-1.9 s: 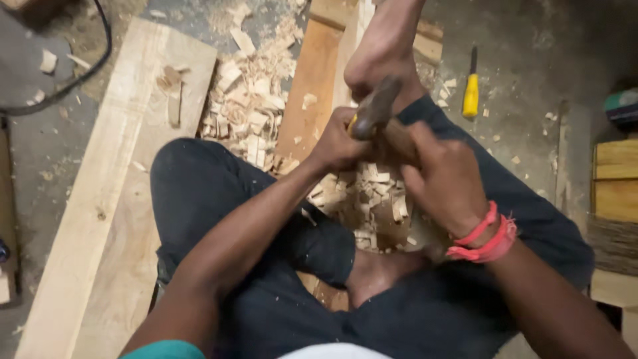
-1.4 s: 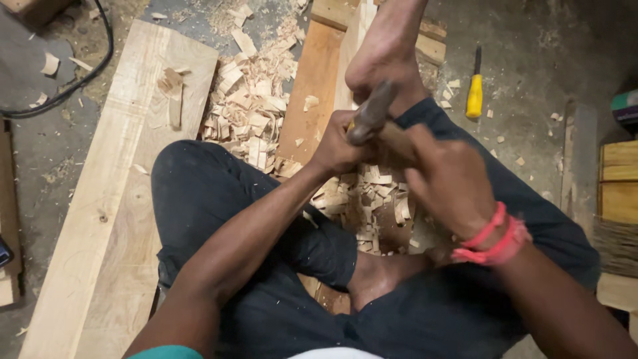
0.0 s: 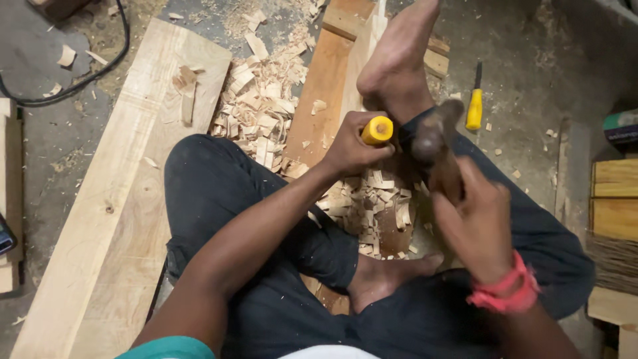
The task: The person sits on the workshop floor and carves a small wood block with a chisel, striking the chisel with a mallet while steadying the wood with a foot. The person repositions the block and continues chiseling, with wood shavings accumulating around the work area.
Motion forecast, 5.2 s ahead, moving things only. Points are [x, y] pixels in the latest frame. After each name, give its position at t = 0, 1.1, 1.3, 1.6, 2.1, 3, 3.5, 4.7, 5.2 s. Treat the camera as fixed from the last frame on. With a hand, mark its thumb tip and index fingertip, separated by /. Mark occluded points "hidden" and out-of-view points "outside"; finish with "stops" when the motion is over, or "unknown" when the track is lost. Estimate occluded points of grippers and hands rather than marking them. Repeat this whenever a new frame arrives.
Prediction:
wide chisel with yellow handle: [375, 134] [294, 105] [288, 110] [316, 143] [308, 134] [284, 99] [234, 15] [307, 90] [309, 95]
hammer with wooden handle: [449, 184] [407, 280] [391, 286] [391, 286] [391, 286] [391, 286] [391, 286] [388, 252] [389, 252]
small pale wood block: [357, 85] [357, 85] [380, 99] [383, 110] [391, 122] [371, 134] stops
left hand: [391, 149]/[387, 142] [339, 113]/[322, 95] [338, 128]/[320, 108] [361, 162]/[346, 137] [327, 163]/[352, 135] [312, 121]/[324, 110] [273, 16]/outside [319, 78]/[322, 74] [327, 90]/[327, 89]
right hand: [433, 191]/[435, 174] [388, 231]/[402, 217] [395, 157]/[400, 163] [394, 163]/[403, 163] [346, 176]/[359, 189] [314, 165]/[312, 183] [325, 179]/[326, 185] [368, 245]/[375, 223] [372, 247]/[379, 225]

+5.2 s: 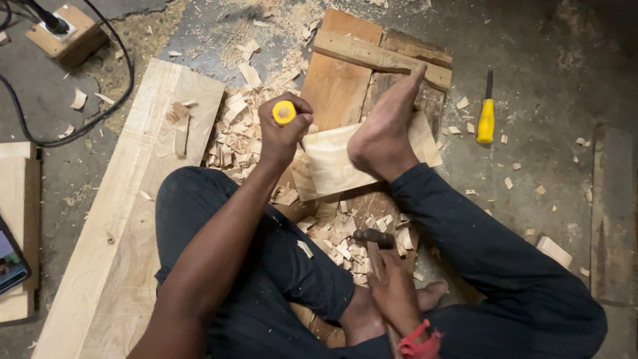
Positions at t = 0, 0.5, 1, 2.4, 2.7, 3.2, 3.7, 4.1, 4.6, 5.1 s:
wide chisel with yellow handle: [290, 124] [299, 117] [291, 129] [268, 145] [218, 105] [251, 117] [361, 119] [344, 122] [352, 103] [355, 90]
hammer with wooden handle: [383, 281] [457, 110] [392, 153] [395, 280] [394, 285] [385, 252] [373, 209] [373, 209] hidden hidden
left hand: [307, 117]/[308, 116] [319, 117]/[318, 115] [308, 125]/[311, 121] [299, 158]/[299, 142] [258, 96]/[254, 78] [290, 119]/[283, 100] [357, 183]/[359, 118] [346, 111]/[348, 112] [359, 97]/[357, 88] [360, 73]/[362, 72]
right hand: [371, 272]/[379, 248] [413, 139]/[414, 94] [382, 150]/[385, 139] [382, 251]/[380, 255] [387, 257]/[392, 248] [331, 188]/[347, 161] [363, 134]/[358, 124] [346, 120]/[352, 109] [358, 102]/[348, 98] [360, 89]/[348, 86]

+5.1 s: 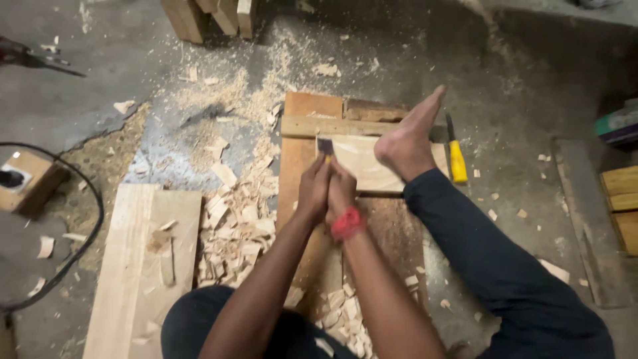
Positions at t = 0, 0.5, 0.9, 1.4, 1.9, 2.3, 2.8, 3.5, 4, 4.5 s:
wide chisel with yellow handle: [327, 168] [328, 173] [328, 165] [328, 164] [329, 189] [329, 188] [328, 178] [329, 175] [332, 208] [359, 158]
left hand: [330, 158]/[330, 151] [328, 169]/[329, 157] [328, 158]/[333, 155] [328, 153]/[333, 151] [329, 178]/[327, 166] [330, 175]/[327, 162] [330, 171]/[327, 160] [330, 158]/[328, 154] [333, 207]/[327, 190] [309, 138]/[309, 140]
right hand: [331, 163]/[319, 161] [330, 167]/[320, 166] [329, 166]/[320, 163] [329, 165]/[319, 161] [330, 181]/[322, 173] [332, 174]/[322, 169] [332, 175]/[321, 173] [329, 166]/[321, 159] [332, 213]/[331, 197] [352, 172]/[359, 151]

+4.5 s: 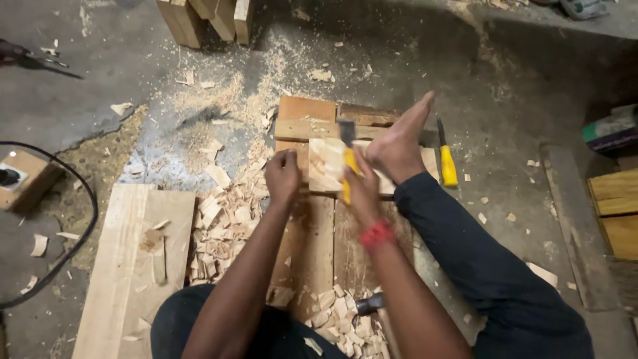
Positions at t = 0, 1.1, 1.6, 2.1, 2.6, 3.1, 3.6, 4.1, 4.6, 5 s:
wide chisel with yellow handle: [350, 161] [368, 300] [364, 264] [373, 290] [373, 305] [363, 303] [277, 228] [312, 219] stops
hammer with wooden handle: [385, 327] [385, 327] [385, 327] [385, 327] [385, 327] [385, 327] [389, 354] [412, 324] [373, 274] [415, 272]
small pale wood block: [371, 168] [346, 230] [347, 229] [345, 228] [356, 234] [369, 268] stops
left hand: [300, 140]/[301, 142] [318, 275]/[314, 273] [305, 280]/[305, 268] [293, 266]/[274, 259] [310, 250]/[287, 242] [333, 321]/[332, 262] [304, 215]/[294, 220] [336, 217]/[326, 223] [332, 226]/[326, 228] [329, 221]/[323, 224]
right hand: [343, 174]/[350, 154] [369, 303]/[362, 305] [360, 264]/[355, 270] [372, 294]/[365, 299] [369, 320]/[366, 318] [374, 313]/[353, 302] [371, 328]/[382, 315] [396, 316]/[394, 283] [373, 253]/[380, 248] [399, 273]/[406, 251]

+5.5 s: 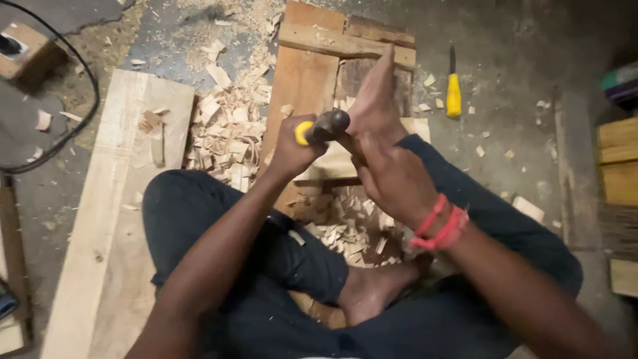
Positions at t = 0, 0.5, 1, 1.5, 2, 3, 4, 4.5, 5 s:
wide chisel with yellow handle: [304, 135] [292, 143] [314, 154] [283, 141] [297, 120] [276, 128] [291, 98] [290, 85] [289, 95]
hammer with wooden handle: [362, 160] [397, 242] [468, 171] [406, 216] [411, 204] [371, 257] [338, 197] stops
left hand: [326, 142]/[322, 138] [311, 144]/[306, 148] [333, 159]/[323, 160] [295, 149]/[286, 125] [315, 123]/[310, 121] [291, 130]/[281, 109] [282, 89]/[291, 100] [277, 76]/[285, 80] [276, 85]/[282, 91]
right hand: [360, 162]/[356, 138] [379, 228]/[380, 221] [446, 164]/[443, 169] [389, 203]/[398, 203] [389, 189]/[391, 190] [358, 208]/[365, 198] [291, 94]/[294, 85] [287, 79]/[286, 73] [286, 94]/[295, 84]

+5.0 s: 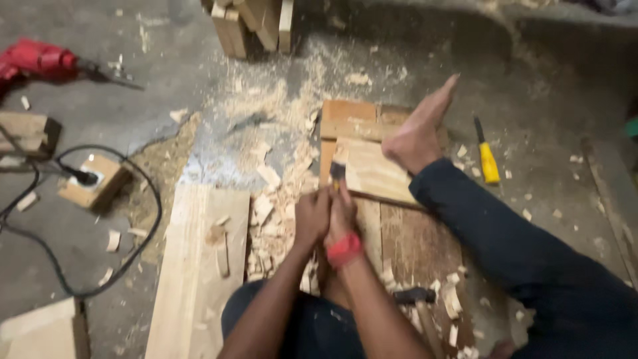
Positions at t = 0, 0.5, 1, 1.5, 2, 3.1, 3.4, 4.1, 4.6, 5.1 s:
wide chisel with yellow handle: [336, 187] [338, 186] [340, 169] [408, 266] [432, 332] [339, 195] [347, 192] [344, 190] [347, 188] [349, 190]
hammer with wooden handle: [427, 324] [427, 324] [427, 324] [427, 324] [427, 324] outside [451, 347] [457, 342] [428, 340] [433, 337]
small pale wood block: [387, 173] [387, 173] [387, 173] [392, 175] [397, 226] [406, 229] stops
left hand: [328, 185]/[330, 185] [331, 182]/[335, 176] [333, 166]/[339, 159] [393, 181]/[360, 147] [395, 242]/[353, 210] [361, 192]/[352, 189] [362, 194]/[357, 193] [361, 192]/[355, 193] [366, 193]/[360, 193] [368, 194]/[362, 195]
right hand: [332, 185]/[338, 174] [336, 180]/[334, 170] [334, 158]/[333, 148] [403, 283]/[410, 249] [429, 358]/[431, 310] [384, 218]/[416, 155] [384, 208]/[418, 153] [381, 234]/[396, 192] [405, 329]/[417, 322] [416, 330]/[410, 319]

